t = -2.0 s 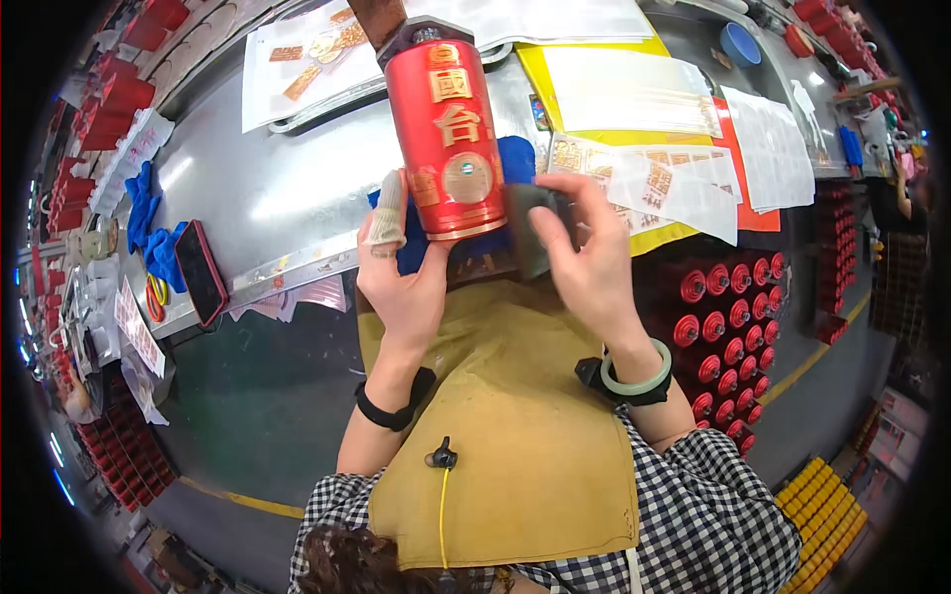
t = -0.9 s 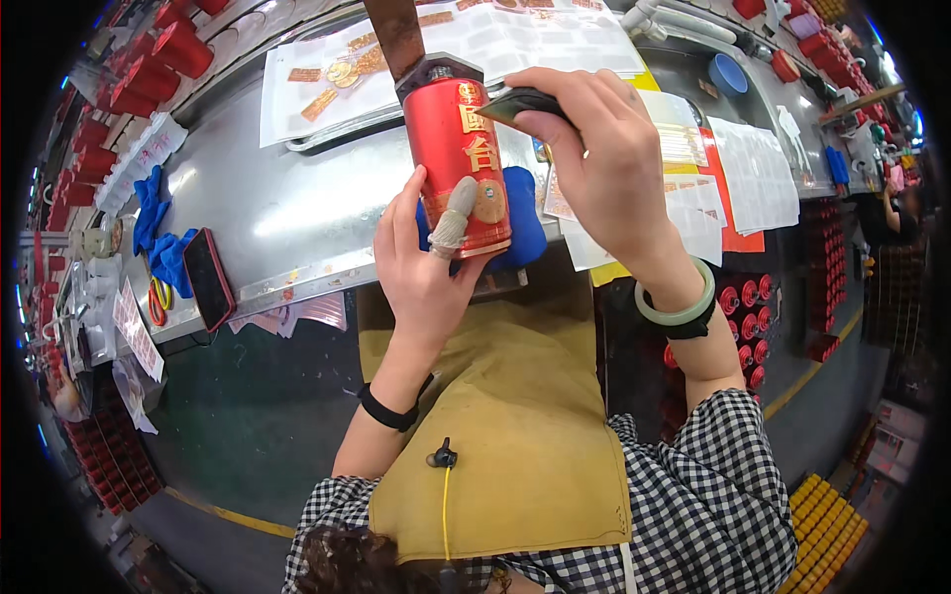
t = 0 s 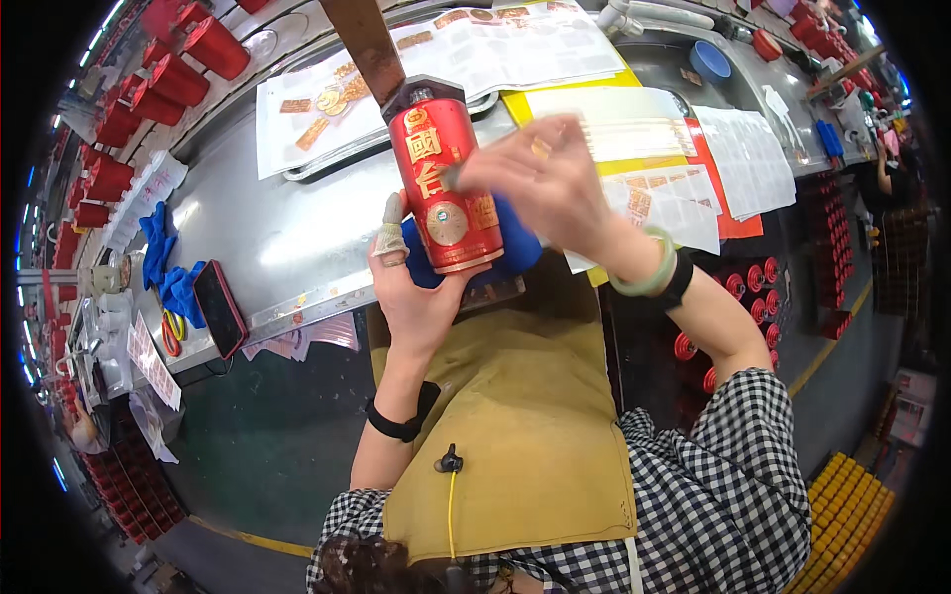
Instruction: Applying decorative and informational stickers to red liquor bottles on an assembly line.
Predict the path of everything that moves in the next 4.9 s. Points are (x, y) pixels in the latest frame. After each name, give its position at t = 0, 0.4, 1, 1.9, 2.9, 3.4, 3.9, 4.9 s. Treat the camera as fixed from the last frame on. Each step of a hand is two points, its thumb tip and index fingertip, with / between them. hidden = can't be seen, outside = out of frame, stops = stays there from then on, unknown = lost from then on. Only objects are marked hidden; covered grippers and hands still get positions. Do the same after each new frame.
dark flat scraper: (455, 178) hidden hidden (478, 282) (492, 124) (557, 162) (512, 188) (466, 188)
left hand: (482, 261)/(396, 197) (477, 261)/(394, 195) (467, 258)/(396, 199) (474, 258)/(410, 203) (475, 259)/(402, 194) (464, 263)/(433, 205) (462, 259)/(468, 210) (488, 258)/(411, 196)
right hand: (484, 202)/(469, 195) (479, 270)/(448, 285) (484, 253)/(462, 252) (498, 270)/(485, 270) (494, 134)/(493, 115) (561, 161)/(568, 142) (525, 193)/(518, 172) (485, 193)/(477, 185)

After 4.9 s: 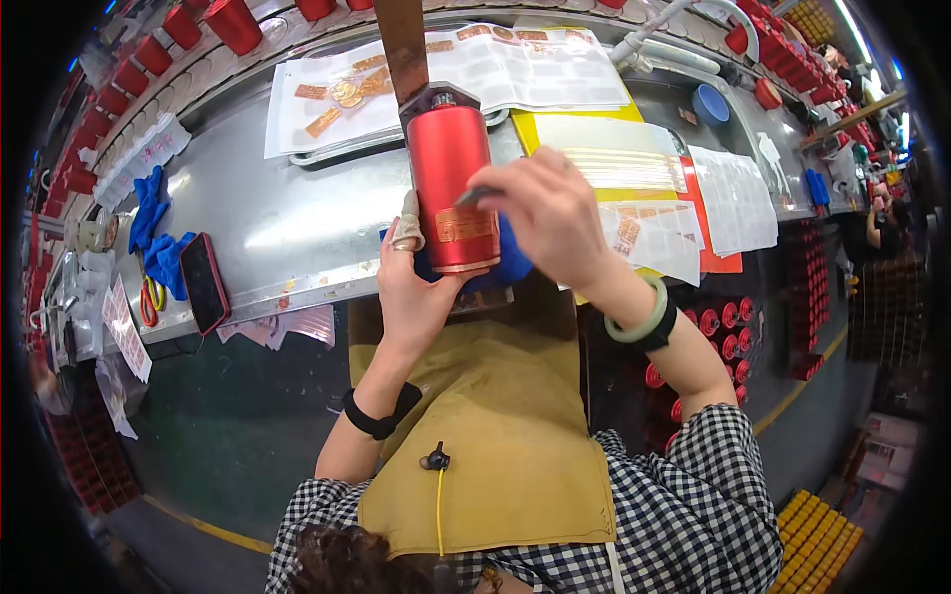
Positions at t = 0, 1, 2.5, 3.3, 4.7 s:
dark flat scraper: (475, 195) (454, 192) (587, 219) (482, 257) (477, 100)
left hand: (481, 266)/(415, 197) (488, 261)/(417, 195) (448, 267)/(443, 243) (454, 273)/(412, 217) (450, 267)/(401, 205)
right hand: (492, 202)/(486, 193) (475, 196)/(464, 184) (590, 212)/(599, 194) (518, 261)/(503, 250) (487, 102)/(478, 90)

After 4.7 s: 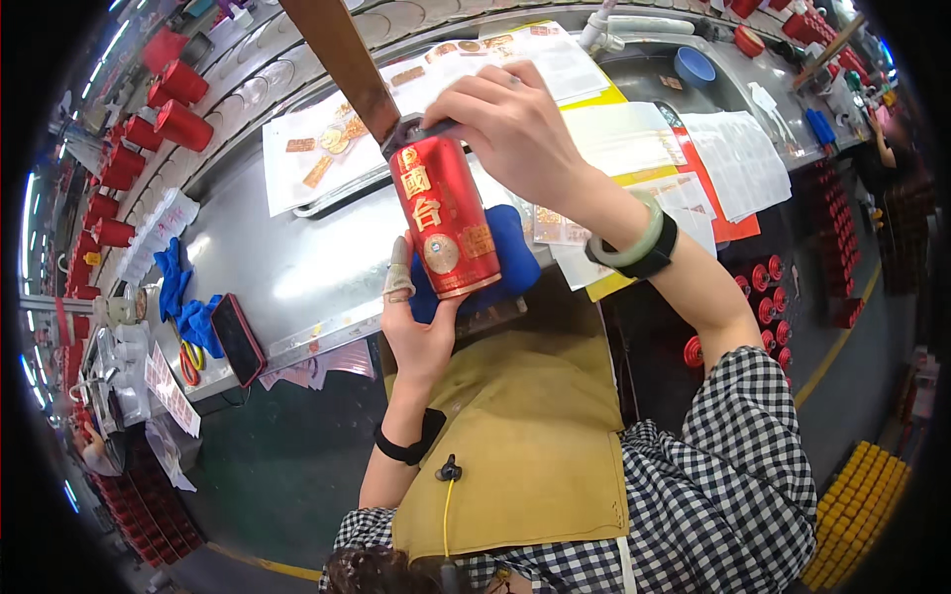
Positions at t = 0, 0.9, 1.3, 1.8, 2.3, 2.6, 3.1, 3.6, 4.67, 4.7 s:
dark flat scraper: (438, 128) (537, 217) (541, 227) (467, 221) (442, 257) (457, 224) (483, 167) (424, 212) (455, 240) (456, 209)
left hand: (459, 288)/(400, 239) (484, 293)/(444, 212) (476, 283)/(445, 210) (481, 288)/(408, 218) (460, 282)/(386, 222) (458, 286)/(391, 222) (468, 284)/(385, 224) (481, 284)/(391, 229) (483, 284)/(394, 235) (482, 285)/(393, 237)
right hand: (449, 127)/(437, 119) (541, 228)/(541, 209) (545, 235)/(546, 212) (482, 220)/(467, 203) (472, 268)/(461, 266) (482, 264)/(468, 264) (488, 172)/(483, 164) (453, 203)/(442, 207) (469, 244)/(460, 233) (467, 216)/(460, 204)

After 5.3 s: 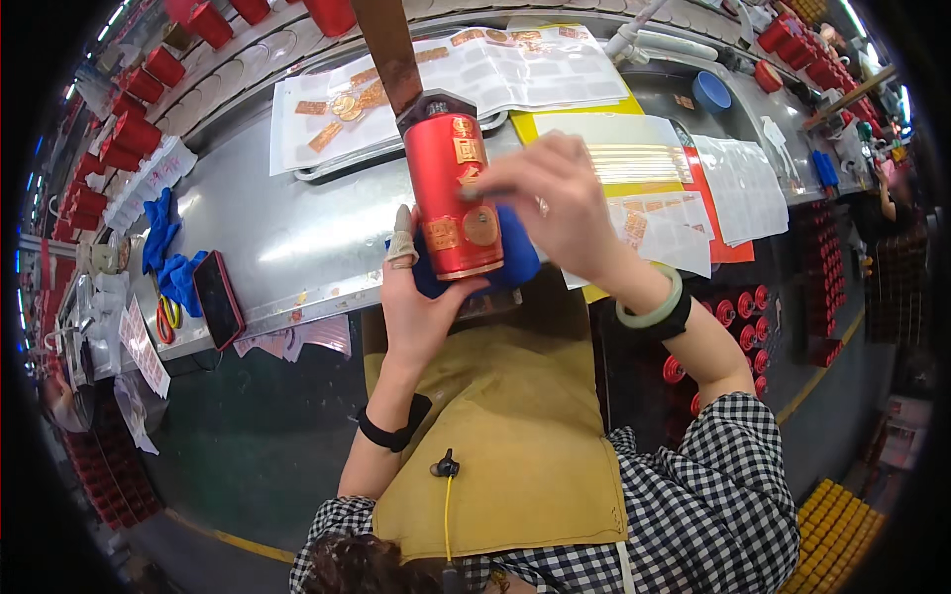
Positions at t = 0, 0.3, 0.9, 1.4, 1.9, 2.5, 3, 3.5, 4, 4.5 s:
dark flat scraper: (473, 192) (477, 212) (471, 284) (590, 254) (666, 234) (655, 213) hidden hidden hidden hidden
gold square-seal decal: (635, 227) (635, 227) (635, 227) (635, 227) (635, 227) (631, 230) (671, 137) (646, 112) (611, 82) (469, 185)
left hand: (477, 286)/(406, 215) (476, 269)/(398, 206) (464, 268)/(393, 201) (470, 273)/(389, 208) (480, 266)/(410, 199) (459, 272)/(398, 214) (480, 269)/(413, 208) (471, 267)/(410, 217) (485, 284)/(393, 209) (493, 274)/(409, 210)
right hand: (500, 194)/(490, 188) (495, 214)/(485, 210) (508, 284)/(489, 280) (484, 301)/(475, 290) (635, 228)/(657, 234) (633, 226)/(642, 215) (675, 135)/(677, 131) (666, 134)/(670, 130) (625, 78)/(624, 73) (515, 162)/(475, 160)

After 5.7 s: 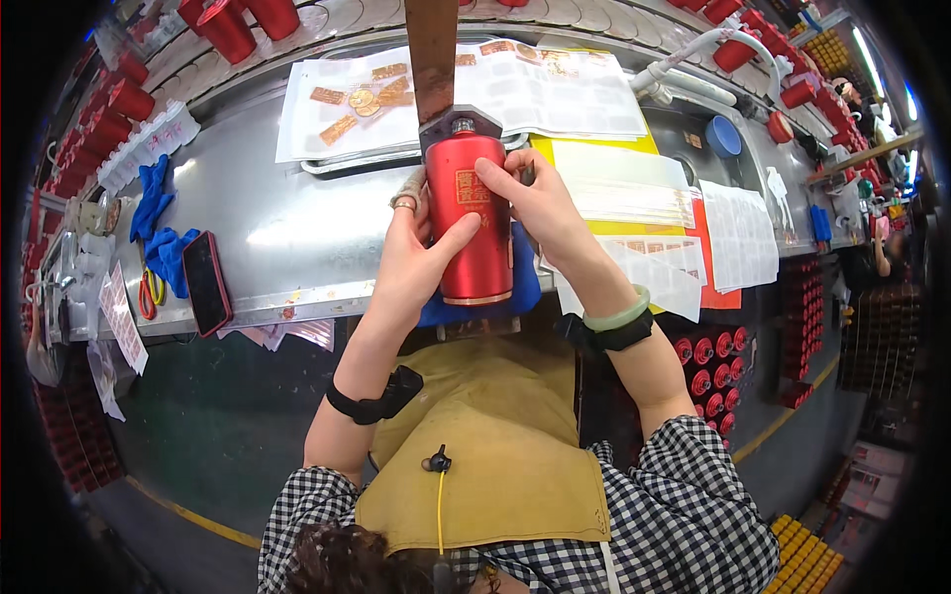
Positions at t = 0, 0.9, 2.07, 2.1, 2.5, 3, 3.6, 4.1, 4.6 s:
dark flat scraper: (526, 175) (524, 181) (500, 267) (500, 269) (499, 269) (498, 271) (547, 226) (525, 178) (525, 177)
left hand: (478, 217)/(438, 169) (465, 210)/(435, 169) (454, 207)/(436, 171) (455, 207)/(436, 171) (457, 208)/(436, 170) (457, 210)/(434, 170) (426, 194)/(424, 172) (471, 218)/(436, 174) (466, 213)/(438, 173)
right hand: (477, 162)/(497, 166) (475, 171)/(496, 178) (495, 251)/(492, 229) (496, 251)/(492, 229) (496, 250)/(494, 228) (494, 249)/(492, 228) (508, 157)/(504, 165) (473, 177)/(493, 174) (472, 176)/(496, 176)

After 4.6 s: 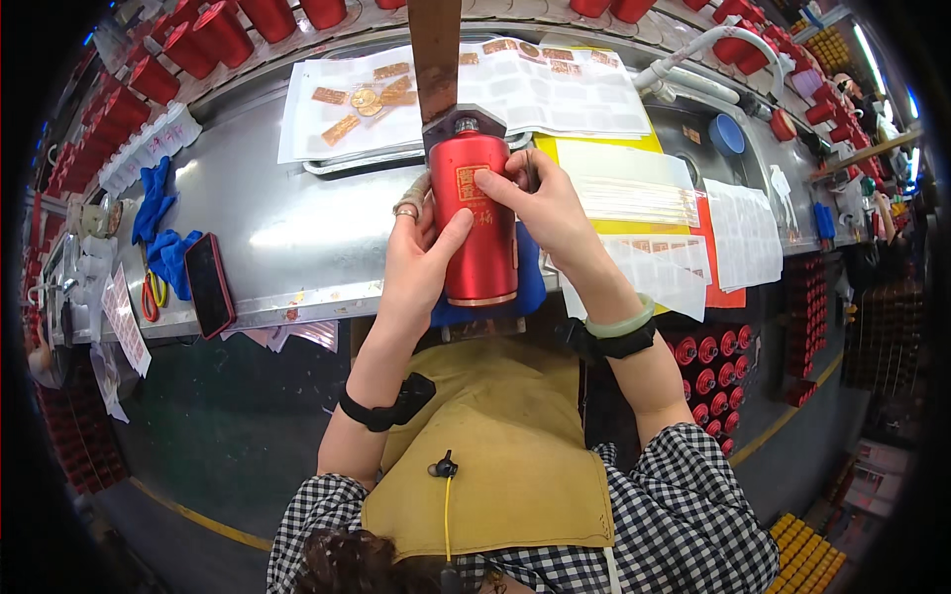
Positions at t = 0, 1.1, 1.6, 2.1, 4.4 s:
dark flat scraper: (529, 177) (526, 241) (505, 270) (505, 272) (469, 185)
right hand: (476, 176)/(500, 176) (517, 212)/(513, 194) (497, 250)/(498, 231) (497, 251)/(498, 230) (490, 192)/(476, 194)

